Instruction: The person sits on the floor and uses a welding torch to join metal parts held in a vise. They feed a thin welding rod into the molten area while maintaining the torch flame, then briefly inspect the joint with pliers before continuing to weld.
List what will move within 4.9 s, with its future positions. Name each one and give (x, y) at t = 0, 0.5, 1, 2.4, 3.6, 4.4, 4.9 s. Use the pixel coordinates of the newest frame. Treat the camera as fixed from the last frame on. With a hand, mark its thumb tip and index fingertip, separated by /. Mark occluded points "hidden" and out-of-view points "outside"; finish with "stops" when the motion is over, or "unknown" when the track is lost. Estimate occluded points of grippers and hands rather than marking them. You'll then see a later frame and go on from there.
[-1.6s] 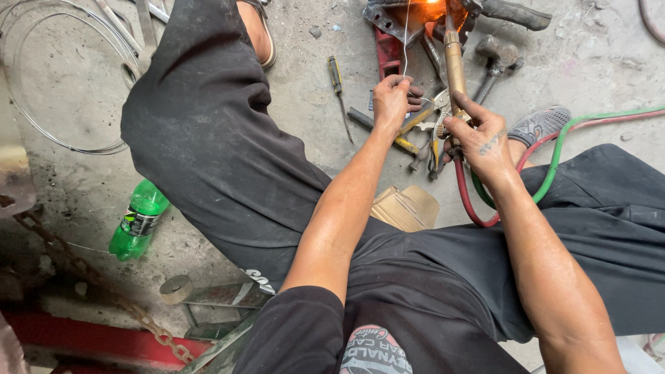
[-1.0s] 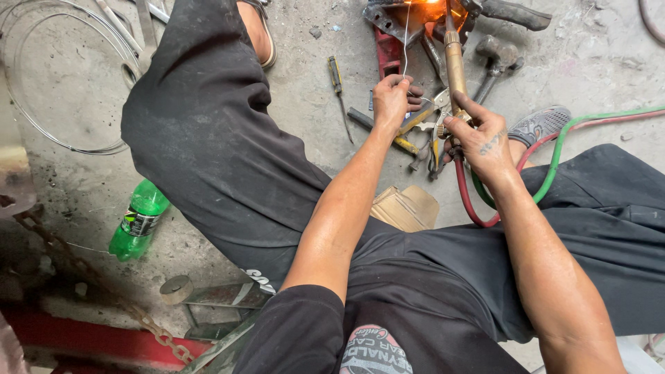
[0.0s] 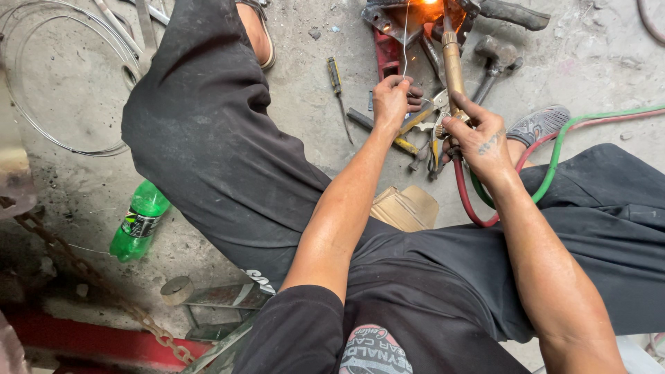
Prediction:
thin bent welding rod: (404, 54) (405, 54) (398, 55) (361, 75) (380, 75) (390, 67) (391, 65)
left hand: (407, 77)/(413, 77) (407, 76)/(414, 76) (404, 80)/(410, 78) (369, 89)/(372, 92) (384, 103)/(382, 100) (391, 88)/(390, 88) (393, 85)/(392, 85)

